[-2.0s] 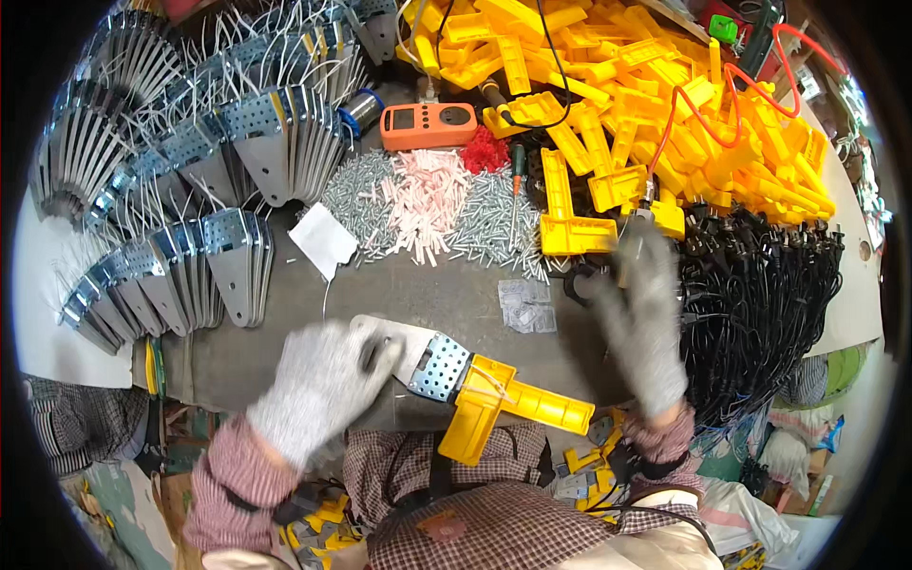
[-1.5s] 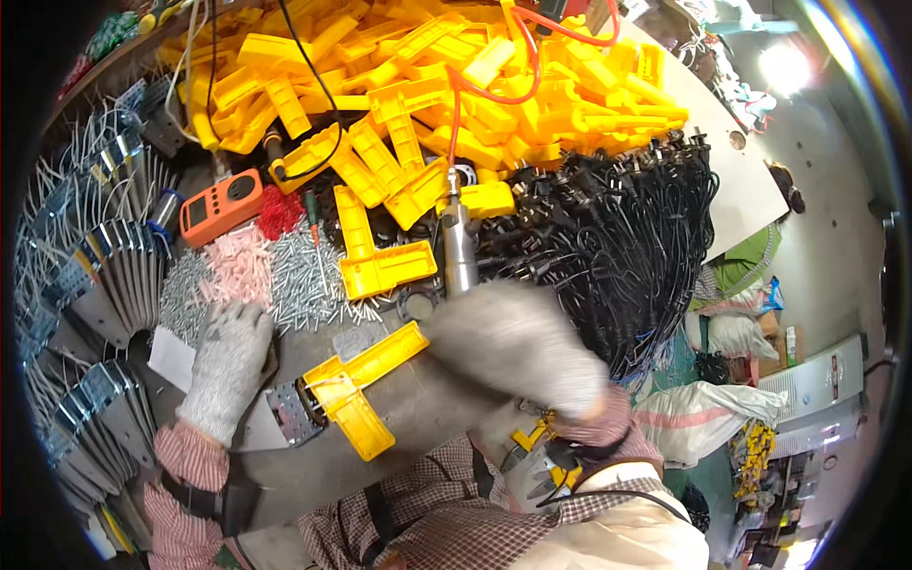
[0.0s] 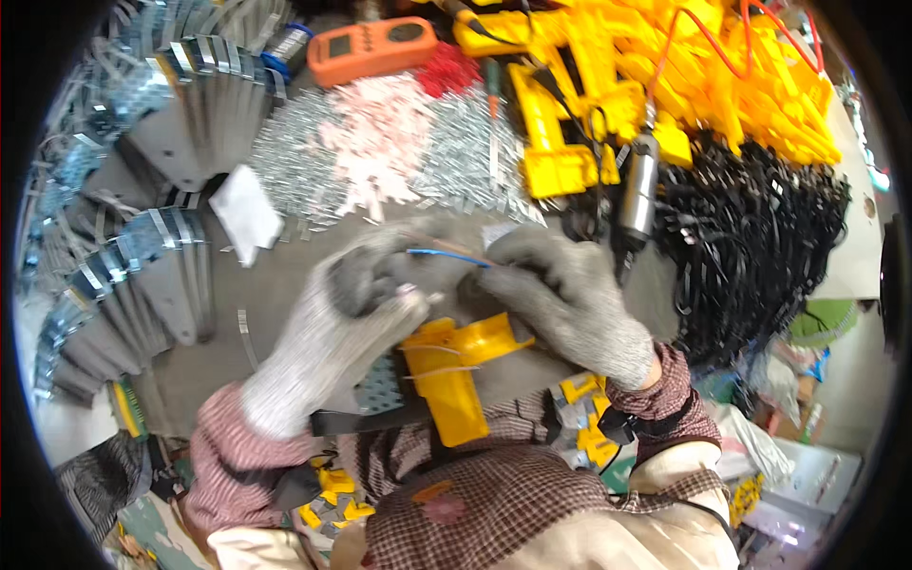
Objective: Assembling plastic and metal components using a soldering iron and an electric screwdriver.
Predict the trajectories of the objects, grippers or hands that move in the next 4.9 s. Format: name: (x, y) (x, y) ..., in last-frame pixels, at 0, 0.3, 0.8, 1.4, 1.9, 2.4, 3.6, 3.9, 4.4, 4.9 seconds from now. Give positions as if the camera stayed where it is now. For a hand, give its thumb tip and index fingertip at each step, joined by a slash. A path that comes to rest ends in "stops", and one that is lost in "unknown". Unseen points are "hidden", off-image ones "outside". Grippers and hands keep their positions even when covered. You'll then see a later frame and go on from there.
black power cord with plug: (584, 192) (599, 186) (598, 180) (599, 191) (607, 186) (601, 193) (604, 194) (601, 189) (629, 174) (607, 170)
pale pink insulating sleeve: (409, 289) (379, 224) (409, 244) (455, 233) (449, 275) (440, 282) hidden hidden hidden hidden
left hand: (414, 288)/(417, 234) (376, 228)/(376, 203) (406, 250)/(410, 239) (372, 217)/(354, 194) (387, 235)/(384, 221) (390, 235)/(383, 224) (436, 278)/(434, 254) (423, 250)/(414, 257) (417, 260)/(403, 242) (446, 100)/(469, 83)
right hand: (504, 294)/(502, 287) (462, 250)/(460, 228) (457, 264)/(474, 234) (484, 231)/(465, 202) (465, 260)/(468, 235) (461, 267)/(461, 259) (469, 268)/(437, 235) (457, 288)/(430, 233) (633, 372)/(608, 364) (638, 316)/(613, 313)

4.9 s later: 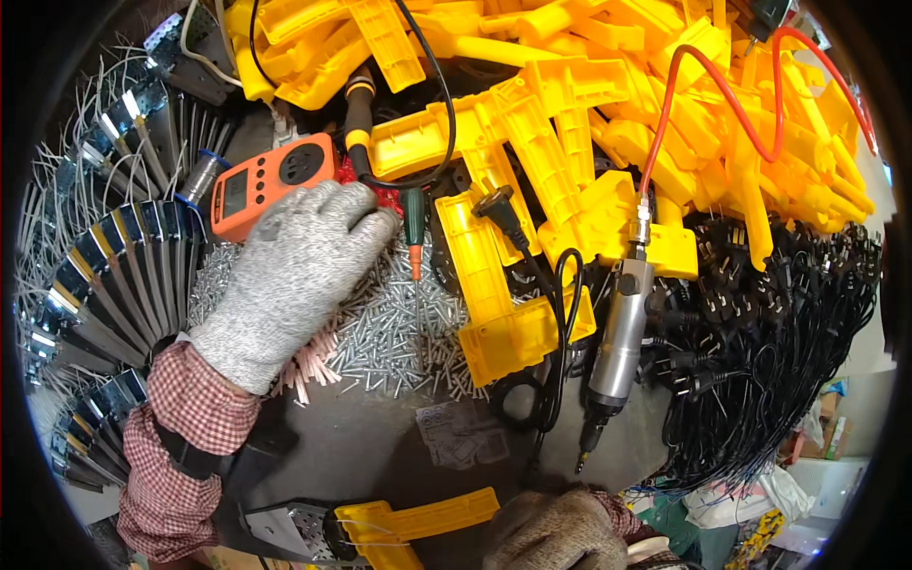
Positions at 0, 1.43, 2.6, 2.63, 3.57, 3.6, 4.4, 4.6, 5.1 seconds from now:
black power cord with plug: (549, 356) (524, 417) (514, 428) (513, 427) (494, 453) (495, 452) (485, 458) (474, 467) (504, 441)
pale pink insulating sleeve: hidden hidden (395, 475) (395, 475) (422, 496) (424, 496) hidden hidden hidden
left hand: (355, 251)/(383, 217) (332, 512)/(324, 506) (366, 507)/(358, 489) (365, 507)/(358, 491) (372, 515)/(371, 506) (370, 515)/(372, 512) (372, 516)/(361, 502) (374, 519)/(361, 501) (358, 500)/(355, 478)
right hand: (535, 566)/(505, 563) (398, 496)/(392, 475) (397, 470)/(393, 457) (399, 469)/(394, 456) (398, 494)/(385, 483) (397, 494)/(385, 482) (403, 498)/(388, 486) (395, 518)/(377, 501) (400, 508)/(370, 476)

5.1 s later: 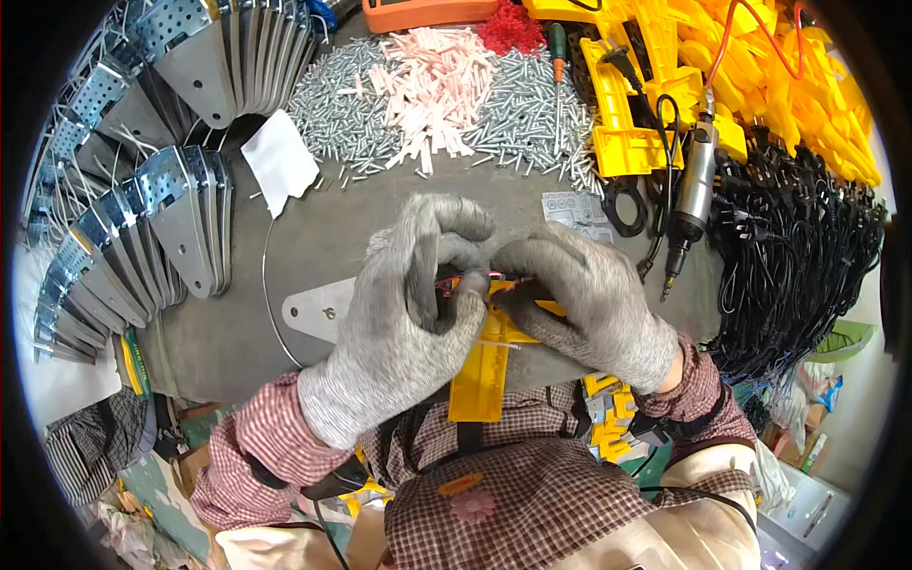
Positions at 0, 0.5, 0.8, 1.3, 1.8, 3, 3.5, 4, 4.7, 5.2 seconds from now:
metal heating plate with yellow housing half: (484, 342) (484, 342) (484, 342) (484, 342) (473, 285) (444, 299) stops
black power cord with plug: (648, 192) (650, 193) (650, 193) (649, 192) (652, 195) (651, 188) (652, 187) (652, 189) (655, 191) (629, 207)
small red indicator light with leads: (453, 282) (453, 289) (459, 272) (467, 248) hidden (468, 250) stops
left hand: (469, 287)/(479, 248) (469, 295)/(485, 281) (467, 303)/(497, 276) (433, 317)/(459, 277) (458, 348)/(480, 324) (461, 301)/(469, 265) (458, 326)/(479, 294) (466, 305)/(491, 286) (457, 276)/(470, 249) (306, 402)/(324, 370)
right hand: (510, 309)/(491, 254) (513, 306)/(500, 283) (507, 298)/(509, 266) (496, 254)/(495, 251) (524, 260)/(511, 234) (509, 289)/(499, 256) (509, 292)/(488, 259) (509, 288)/(486, 252) (502, 292)/(489, 253) (523, 87)/(531, 45)

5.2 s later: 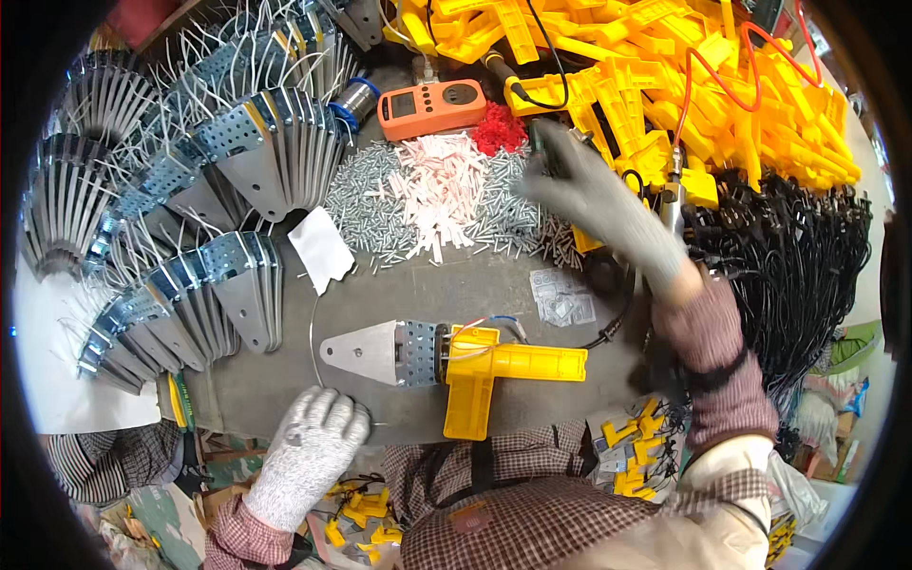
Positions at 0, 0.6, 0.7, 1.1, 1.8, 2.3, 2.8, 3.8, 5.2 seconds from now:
metal heating plate with yellow housing half: (453, 356) (453, 356) (453, 356) (453, 356) (453, 356) (453, 356) (453, 356) (506, 361) (485, 362)
black power cord with plug: (616, 278) (616, 278) (616, 278) (616, 278) (616, 278) (616, 278) (616, 278) hidden (628, 262)
black and yellow soldering iron: (503, 74) (600, 187) (573, 209) (562, 205) (561, 205) (562, 222) (557, 219) (534, 78) (514, 81)
thin silver solder wire: (312, 342) (341, 282) (344, 286) (347, 285) (348, 286) (357, 292) (356, 291) (320, 306) (320, 306)
pale pink insulating sleeve: (519, 331) (519, 331) (519, 331) (519, 331) (519, 331) hidden hidden hidden (494, 322)
left hand: (347, 435)/(364, 410) (430, 313)/(447, 287) (440, 305)/(460, 280) (444, 310)/(469, 281) (452, 297)/(477, 274) (446, 338)/(483, 313) (450, 332)/(484, 311) (478, 371)/(481, 345) (464, 369)/(476, 334)
right hand: (519, 186)/(526, 143) (635, 103)/(608, 120) (604, 122)/(578, 146) (585, 128)/(566, 153) (586, 131)/(569, 147) (582, 133)/(562, 161) (574, 133)/(553, 160) (533, 89)/(528, 69) (516, 330)/(515, 332)

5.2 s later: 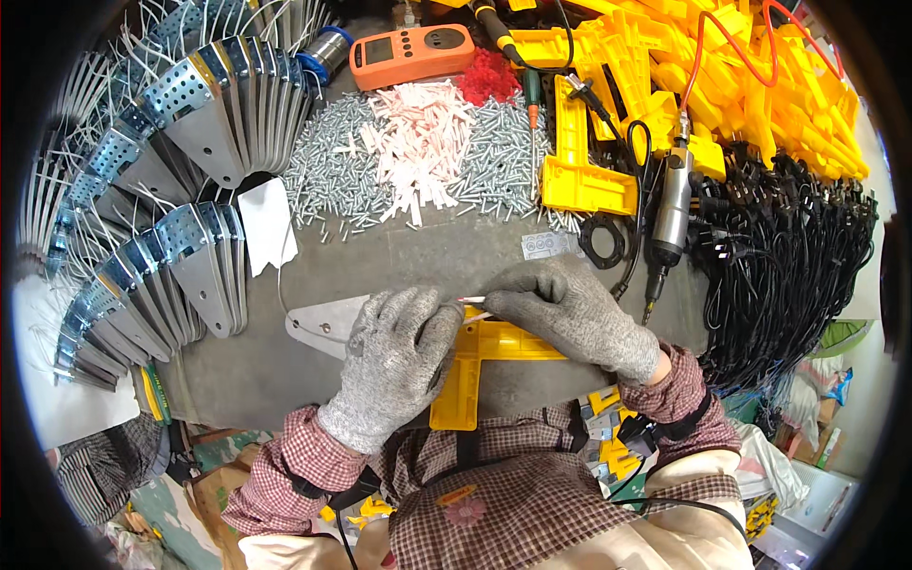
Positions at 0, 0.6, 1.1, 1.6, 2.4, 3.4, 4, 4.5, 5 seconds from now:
metal heating plate with yellow housing half: (463, 342) (464, 339) (441, 325) (419, 305) (422, 306) (411, 318) (468, 315) (414, 308) (407, 319)
black power cord with plug: (621, 228) (617, 230) (633, 178) (633, 178) (633, 178) (633, 178) (606, 209) (628, 173) (628, 173)
green and orange hand screwdriver: (533, 108) (533, 108) (533, 108) (537, 166) (537, 292) (547, 168) stops
yellow plastic housing half: (577, 171) (577, 171) (610, 148) (586, 126) stops
pale pink insulating sleeve: (472, 299) (472, 268) (435, 266) (435, 266) (435, 266) (435, 266) hidden hidden hidden
left hand: (440, 349)/(452, 310) (439, 353)/(450, 333) (442, 379)/(460, 351) (443, 367)/(440, 338) (469, 378)/(452, 339) (320, 288)/(298, 285) (468, 324)/(458, 286) (444, 367)/(448, 335) (475, 412)/(448, 357)
right hand: (497, 304)/(496, 305) (484, 258)/(495, 252) (555, 159)/(549, 132) (532, 126)/(532, 98) (489, 324)/(485, 293) (573, 228)/(582, 183) (561, 309)/(556, 280) (514, 327)/(487, 297) (558, 208)/(534, 180)

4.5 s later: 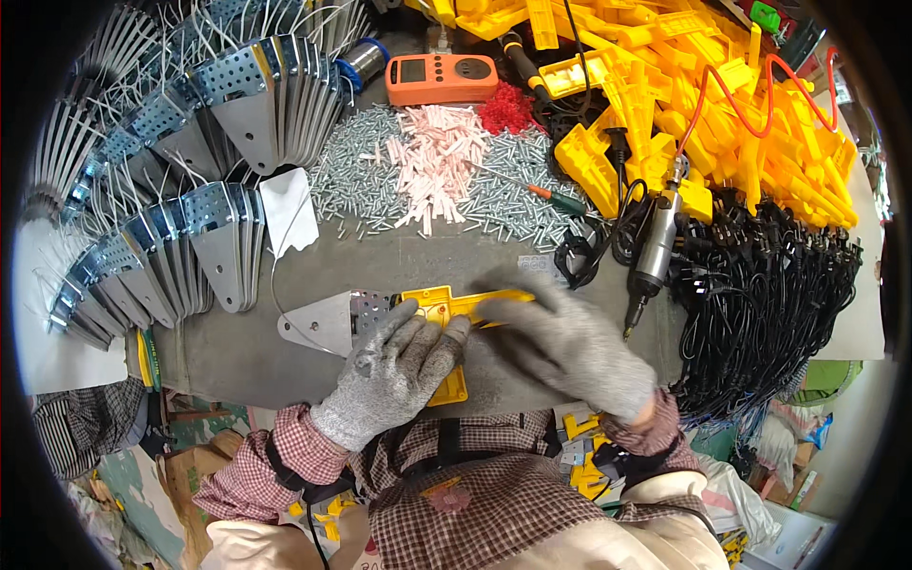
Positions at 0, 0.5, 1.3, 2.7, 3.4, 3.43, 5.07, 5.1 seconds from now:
metal heating plate with yellow housing half: (413, 311) (405, 321) (420, 319) (401, 323) (403, 311) (402, 310) (407, 356) (407, 356)
yellow plastic housing cover: hidden hidden (696, 303) (457, 325) (461, 320) (459, 319) (442, 379) (442, 380)
left hand: (436, 367)/(444, 337) (459, 412)/(441, 358) (470, 407)/(449, 357) (355, 200)/(351, 180) (422, 425)/(440, 409) (423, 424)/(442, 410) (506, 324)/(527, 295) (507, 323)/(527, 294)
right hand: (504, 335)/(484, 305) (555, 233)/(537, 207) (639, 264)/(628, 241) (372, 175)/(372, 165) (475, 384)/(453, 362) (481, 396)/(461, 374) (523, 344)/(519, 322) (523, 344)/(520, 323)

